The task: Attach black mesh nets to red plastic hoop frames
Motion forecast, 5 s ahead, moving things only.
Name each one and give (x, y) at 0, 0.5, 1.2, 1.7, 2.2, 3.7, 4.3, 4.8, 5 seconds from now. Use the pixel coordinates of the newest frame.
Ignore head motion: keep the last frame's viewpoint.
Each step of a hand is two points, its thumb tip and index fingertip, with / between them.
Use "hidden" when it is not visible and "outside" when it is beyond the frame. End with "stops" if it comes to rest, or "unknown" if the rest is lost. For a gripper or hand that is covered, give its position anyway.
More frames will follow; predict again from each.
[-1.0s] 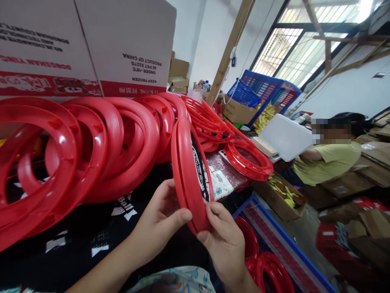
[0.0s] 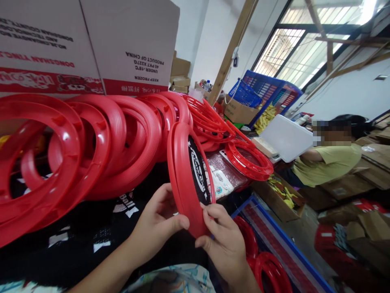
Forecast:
red hoop with black mesh net: (190, 179) (190, 178) (182, 173) (178, 175) (179, 176) (193, 177) stops
ribbed red plastic cover ring: (195, 181) (198, 180) (192, 172) (186, 174) (185, 176) (201, 177) stops
left hand: (192, 216)/(187, 191) (192, 217)/(188, 191) (192, 215)/(184, 192) (179, 215)/(179, 192) (179, 219)/(178, 191) (198, 216)/(195, 191) (199, 219)/(197, 190) (197, 218)/(199, 193) (196, 217)/(199, 193)
right hand: (193, 241)/(198, 211) (195, 238)/(199, 213) (196, 232)/(199, 210) (188, 239)/(189, 213) (186, 240)/(189, 213) (199, 241)/(202, 211) (193, 241)/(196, 216) (195, 236)/(196, 217) (193, 239)/(194, 216)

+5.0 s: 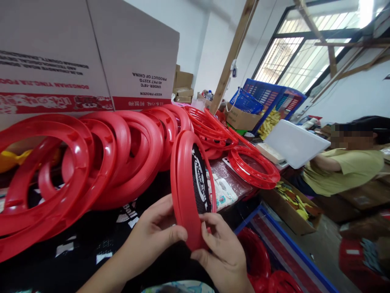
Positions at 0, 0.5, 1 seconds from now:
red hoop with black mesh net: (191, 187) (177, 196) (153, 262)
ribbed red plastic cover ring: (197, 190) (177, 198) (152, 262)
left hand: (191, 228)/(196, 204) (157, 214)/(141, 199) unknown
right hand: (190, 252)/(191, 227) (162, 257)/(158, 239) (190, 217)/(188, 198)

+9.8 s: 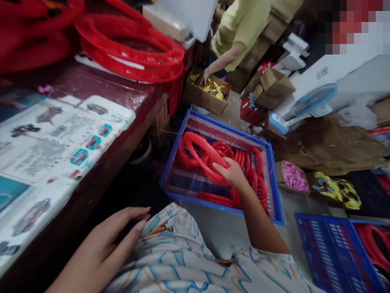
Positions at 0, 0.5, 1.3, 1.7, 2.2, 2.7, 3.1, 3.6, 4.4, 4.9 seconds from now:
red plastic hoop frame with pegs: (206, 158) (146, 131) hidden hidden hidden hidden hidden hidden hidden hidden
left hand: (150, 225)/(154, 209) (115, 190)/(153, 190) unknown
right hand: (213, 163)/(215, 163) (167, 202)/(173, 182) unknown

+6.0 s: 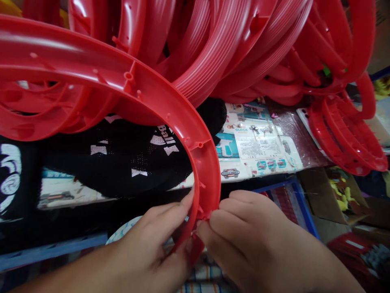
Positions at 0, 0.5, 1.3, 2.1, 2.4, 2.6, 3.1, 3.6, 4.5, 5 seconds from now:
red plastic hoop frame with pegs: (85, 171) (85, 174) (89, 170) (98, 178) (97, 180) (96, 185) (93, 197) (96, 194) (83, 198) (93, 198)
left hand: (199, 236)/(213, 200) (210, 254)/(219, 191) (208, 225)/(224, 191) (213, 217)/(216, 187) (213, 210)/(215, 174) (217, 207)/(217, 181) (218, 220)/(220, 184) (216, 226)/(219, 193) (209, 213)/(218, 188) (203, 218)/(218, 191)
right hand: (210, 243)/(214, 249) (209, 240)/(225, 261) (217, 226)/(212, 232) unknown

